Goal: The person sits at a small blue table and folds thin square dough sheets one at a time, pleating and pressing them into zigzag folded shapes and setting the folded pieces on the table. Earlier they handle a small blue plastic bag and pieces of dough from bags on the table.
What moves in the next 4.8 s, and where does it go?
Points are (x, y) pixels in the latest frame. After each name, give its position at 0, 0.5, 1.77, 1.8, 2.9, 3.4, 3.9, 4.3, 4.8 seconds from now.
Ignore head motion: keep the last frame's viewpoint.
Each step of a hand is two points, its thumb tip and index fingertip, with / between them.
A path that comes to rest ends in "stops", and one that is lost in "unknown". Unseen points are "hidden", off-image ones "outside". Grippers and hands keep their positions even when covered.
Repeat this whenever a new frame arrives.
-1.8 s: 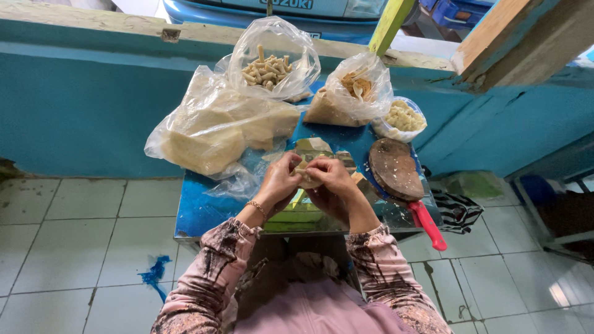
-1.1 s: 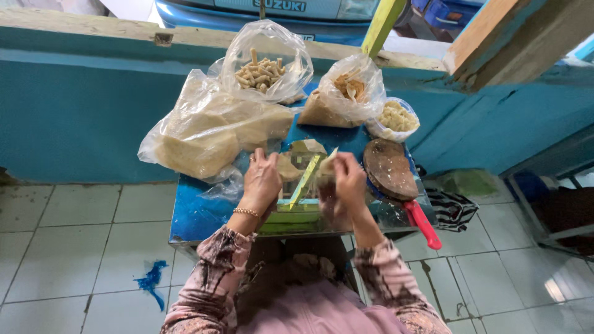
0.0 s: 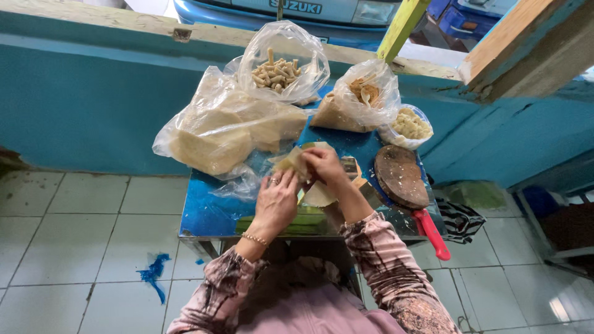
stack of thin dough sheets: (292, 163) (290, 168) (290, 164) (291, 163) (288, 163) (291, 166) (277, 165) stops
thin square dough sheet: hidden hidden hidden hidden hidden (310, 150) (348, 162) (337, 152) (322, 171)
left hand: (290, 193)/(294, 174) (289, 191)/(293, 178) (281, 169)/(276, 163) (282, 167)/(275, 162) (289, 170)/(280, 149) (283, 169)/(282, 150) (321, 189)/(309, 176) (319, 195)/(313, 188) (318, 182)/(315, 166)
right hand: (303, 153)/(299, 153) (325, 208)/(322, 203) (291, 172)/(290, 166) (291, 171)/(290, 166) (297, 170)/(290, 160) (316, 143)/(316, 138) (356, 156)/(356, 151) (340, 151)/(339, 144) (330, 174)/(320, 168)

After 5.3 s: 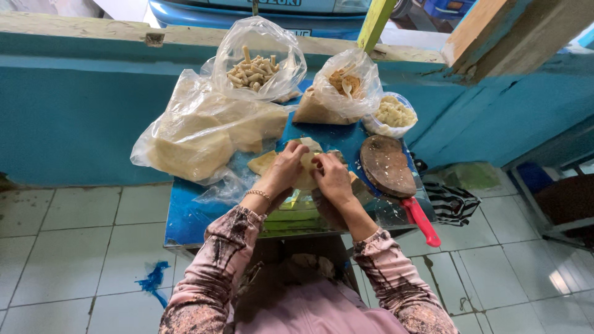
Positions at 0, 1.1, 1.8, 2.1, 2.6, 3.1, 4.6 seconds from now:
stack of thin dough sheets: (263, 163) (279, 171) (289, 197) (293, 190) (287, 185) (288, 194) (299, 195)
left hand: (300, 166)/(308, 150) (279, 179)/(274, 166) (296, 201)/(286, 176) (282, 197)/(281, 173) (284, 193)/(282, 183) (285, 189)/(284, 181) (294, 197)/(291, 195)
right hand: (314, 170)/(314, 159) (288, 171)/(285, 164) (299, 189)/(297, 182) (316, 191)/(307, 176) (296, 194)/(298, 187) (356, 152)/(359, 134) (343, 159)/(340, 153)

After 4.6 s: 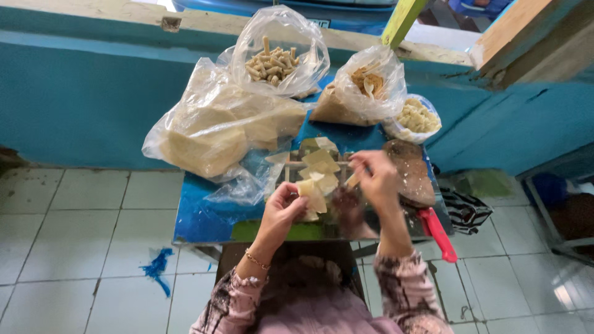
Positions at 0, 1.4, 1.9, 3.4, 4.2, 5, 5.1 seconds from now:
stack of thin dough sheets: (311, 196) (302, 204) (284, 198) (306, 200) (312, 210) (316, 224) (315, 223)
left hand: (305, 197)/(302, 194) (289, 194)/(289, 193) (275, 191)/(274, 192) (306, 210)/(303, 199) (312, 217)/(310, 213) (309, 220)/(309, 218) (306, 219)/(305, 217)
right hand: (359, 162)/(356, 155) (333, 219)/(335, 214) (330, 214)/(328, 209) (318, 214)/(319, 204) (320, 223)/(322, 221) (329, 217)/(323, 215) (331, 218)/(324, 216)

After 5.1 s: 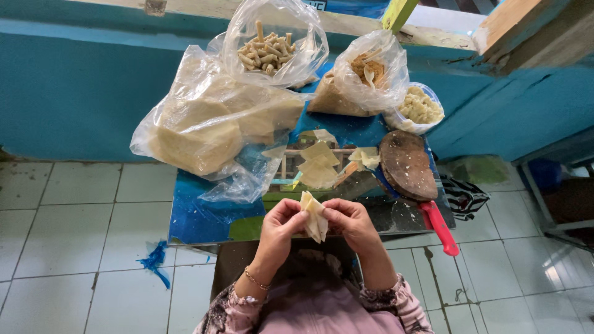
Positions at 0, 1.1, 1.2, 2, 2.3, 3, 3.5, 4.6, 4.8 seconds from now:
stack of thin dough sheets: (314, 216) (292, 205) (301, 205) (310, 212) (310, 213) (311, 215) (314, 219) stops
left hand: (304, 213)/(304, 211) (285, 205)/(283, 203) (296, 205)/(293, 203) (312, 213)/(307, 208) (312, 215)/(307, 211) (314, 219)/(307, 213) (314, 220)/(309, 216) (320, 235)/(310, 215) (319, 230)/(311, 214)
right hand: (330, 211)/(323, 208) (329, 203)/(325, 186) (328, 200)/(327, 191) (322, 210)/(317, 208) (323, 210)/(318, 207) (323, 213)/(317, 209) (327, 215)/(321, 211) (324, 217)/(325, 210) (326, 216)/(327, 210)

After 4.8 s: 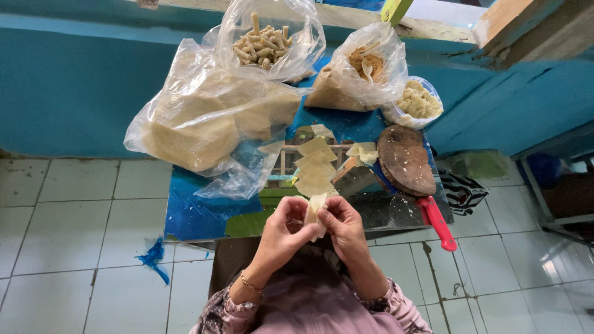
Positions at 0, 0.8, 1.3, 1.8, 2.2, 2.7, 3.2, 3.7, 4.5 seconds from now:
stack of thin dough sheets: (315, 214) (306, 219) (275, 209) (273, 208) (305, 200) (307, 195) (317, 203) stops
thin square dough sheet: hidden (322, 228) (331, 218) (315, 196) (315, 194) stops
thin square dough sheet: hidden hidden hidden hidden hidden (364, 154) (351, 195) (341, 202) (310, 213)
left hand: (317, 226)/(309, 210) (310, 220)/(307, 210) (273, 208)/(270, 200) (270, 201)/(267, 195) (290, 200)/(295, 199) (289, 192)/(292, 191) (304, 214)/(298, 203) (302, 210)/(299, 207) (293, 210)/(295, 202)
right hand: (324, 211)/(325, 206) (327, 214)/(322, 207) (344, 204)/(334, 200) (324, 214)/(312, 203) (314, 210)/(323, 199) (356, 171)/(357, 161) (356, 193)/(358, 184) (350, 199)/(346, 193) (317, 209)/(319, 203)

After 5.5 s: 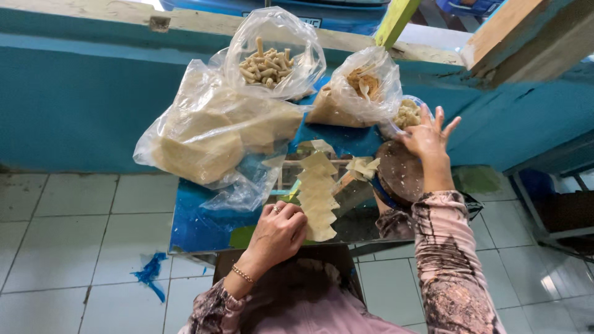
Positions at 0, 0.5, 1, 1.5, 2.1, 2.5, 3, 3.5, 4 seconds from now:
left hand: (304, 228)/(301, 224) (302, 230)/(300, 224) (301, 228)/(300, 226) (303, 230)/(306, 222) (303, 230)/(307, 226) (307, 217)/(310, 202) (301, 172)/(306, 163) (308, 173)/(308, 168) (309, 169)/(308, 167)
right hand: (397, 137)/(403, 132) (393, 137)/(395, 130) (402, 136)/(410, 128) (329, 224)/(308, 204) (334, 182)/(309, 172) (334, 171)/(311, 162) (341, 152)/(320, 136) (340, 162)/(317, 150) (334, 154)/(320, 143)

